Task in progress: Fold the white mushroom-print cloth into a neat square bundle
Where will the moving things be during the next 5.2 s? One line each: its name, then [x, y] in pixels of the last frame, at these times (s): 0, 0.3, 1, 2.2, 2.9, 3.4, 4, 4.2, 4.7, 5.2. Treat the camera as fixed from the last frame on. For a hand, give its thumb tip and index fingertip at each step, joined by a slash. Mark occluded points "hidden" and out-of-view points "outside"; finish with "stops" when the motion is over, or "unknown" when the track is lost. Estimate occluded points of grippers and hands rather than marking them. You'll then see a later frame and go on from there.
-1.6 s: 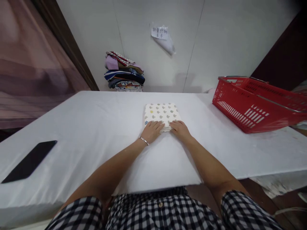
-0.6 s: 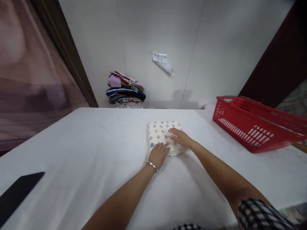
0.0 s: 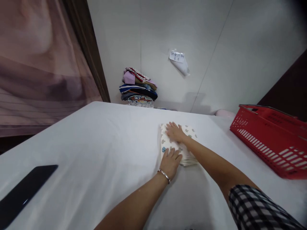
white mushroom-print cloth: [178, 141] [178, 141] [178, 141] [178, 141] [181, 140] [183, 141] [174, 148] stops
left hand: [177, 160]/[182, 156] [176, 160]/[181, 155] [174, 159]/[181, 155] [175, 158]/[181, 155] [176, 157]/[184, 151] [189, 157]/[194, 152] [164, 165]/[175, 159] [171, 169]/[183, 161] [180, 176]/[188, 164] [175, 174]/[186, 165]
right hand: [166, 132]/[166, 126] [161, 133]/[161, 127] [181, 130]/[182, 126] [171, 141]/[170, 135] [205, 152]/[203, 149] [207, 154]/[205, 150] [200, 158]/[197, 155] [204, 155]/[201, 153] stops

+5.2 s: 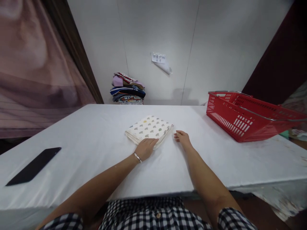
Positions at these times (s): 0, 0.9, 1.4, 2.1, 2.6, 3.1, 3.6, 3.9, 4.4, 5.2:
white mushroom-print cloth: [150, 129] [150, 129] [150, 129] [150, 129] [150, 130] [150, 131] [150, 131] [149, 132] [150, 131] [155, 133]
left hand: [150, 146]/[158, 139] [149, 148]/[157, 140] [150, 149]/[158, 142] [151, 148]/[158, 141] [151, 148]/[159, 143] [152, 150]/[159, 143] [153, 153]/[159, 143] [155, 154]/[159, 144] [157, 153]/[159, 143] [145, 139]/[146, 135]
right hand: [176, 134]/[175, 132] [171, 128]/[169, 123] [174, 126]/[171, 125] [175, 127]/[171, 124] [164, 133]/[165, 128] [155, 133]/[157, 128] [145, 128]/[147, 123] [143, 125]/[145, 120] [144, 122]/[146, 118] [164, 123]/[170, 122]

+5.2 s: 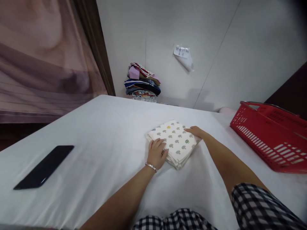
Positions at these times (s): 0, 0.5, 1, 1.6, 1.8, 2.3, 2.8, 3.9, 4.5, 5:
white mushroom-print cloth: [175, 141] [187, 140] [190, 146] [189, 145] [189, 144] [189, 144] [190, 144] [192, 144] [192, 145] [173, 146]
left hand: [167, 150]/[168, 145] [167, 148]/[167, 143] [168, 135]/[163, 132] [175, 134]/[169, 129] [176, 135]/[172, 130] [174, 135]/[171, 130] [176, 140]/[169, 133] [179, 161]/[179, 146] [171, 158]/[185, 152] [145, 137]/[155, 134]
right hand: [185, 130]/[189, 129] [200, 136]/[202, 140] [208, 149]/[206, 155] [206, 137]/[207, 136] [203, 134]/[205, 135] [200, 132]/[200, 133] [205, 135]/[207, 135] [214, 155]/[215, 150] [210, 150]/[207, 145] [195, 180]/[188, 169]

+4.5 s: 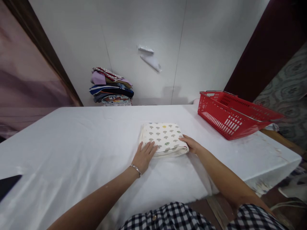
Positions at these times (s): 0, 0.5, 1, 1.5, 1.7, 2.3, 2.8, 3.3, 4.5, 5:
white mushroom-print cloth: [164, 138] [148, 144] [148, 145] [146, 139] [147, 140] [144, 142] stops
left hand: [145, 156]/[158, 147] [116, 142]/[128, 137] [123, 144]/[118, 144] [129, 136]/[119, 130] [127, 136]/[119, 134] [128, 146]/[125, 149] [129, 147]/[127, 153] [129, 147]/[126, 155] [129, 157]/[128, 158] [128, 162]/[126, 163]
right hand: [179, 139]/[177, 135] [165, 168]/[162, 161] [162, 134]/[164, 132] [158, 135]/[160, 136] [159, 135]/[162, 134] [140, 146]/[138, 141] [123, 132]/[128, 133] [122, 133]/[126, 133] [131, 142]/[129, 139] [130, 142]/[129, 139]

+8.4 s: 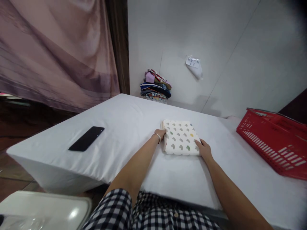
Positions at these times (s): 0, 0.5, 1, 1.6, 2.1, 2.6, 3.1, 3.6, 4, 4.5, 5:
right hand: [196, 141]/[196, 140] [196, 141]/[196, 140] [196, 140]/[195, 139] [196, 140]/[196, 139] [197, 141]/[196, 139] [198, 142]/[199, 139] [193, 139]/[193, 133] [183, 135]/[184, 129] [176, 128]/[178, 123] [176, 128]/[177, 123] [191, 127]/[189, 128]

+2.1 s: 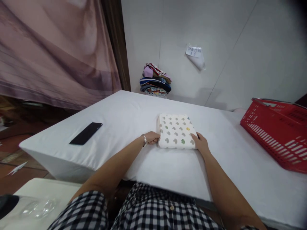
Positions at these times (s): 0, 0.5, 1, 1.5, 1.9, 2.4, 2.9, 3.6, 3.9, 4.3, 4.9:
white mushroom-print cloth: [177, 130] [176, 130] [174, 130] [173, 130] [172, 131] [172, 131] [174, 132] [173, 131] [172, 128] [171, 123] [171, 120]
left hand: [162, 138]/[155, 138] [161, 142]/[158, 143] [164, 128]/[164, 127] [168, 132]/[167, 128] [168, 132]/[166, 128] [169, 120]/[165, 115] [169, 120]/[164, 116] [162, 115]/[156, 113] unknown
right hand: [193, 134]/[193, 133] [194, 135]/[196, 132] [188, 132]/[189, 127] [178, 128]/[180, 123] [173, 122]/[175, 117] [173, 122]/[175, 117] [188, 120]/[187, 122] [185, 114]/[183, 118] unknown

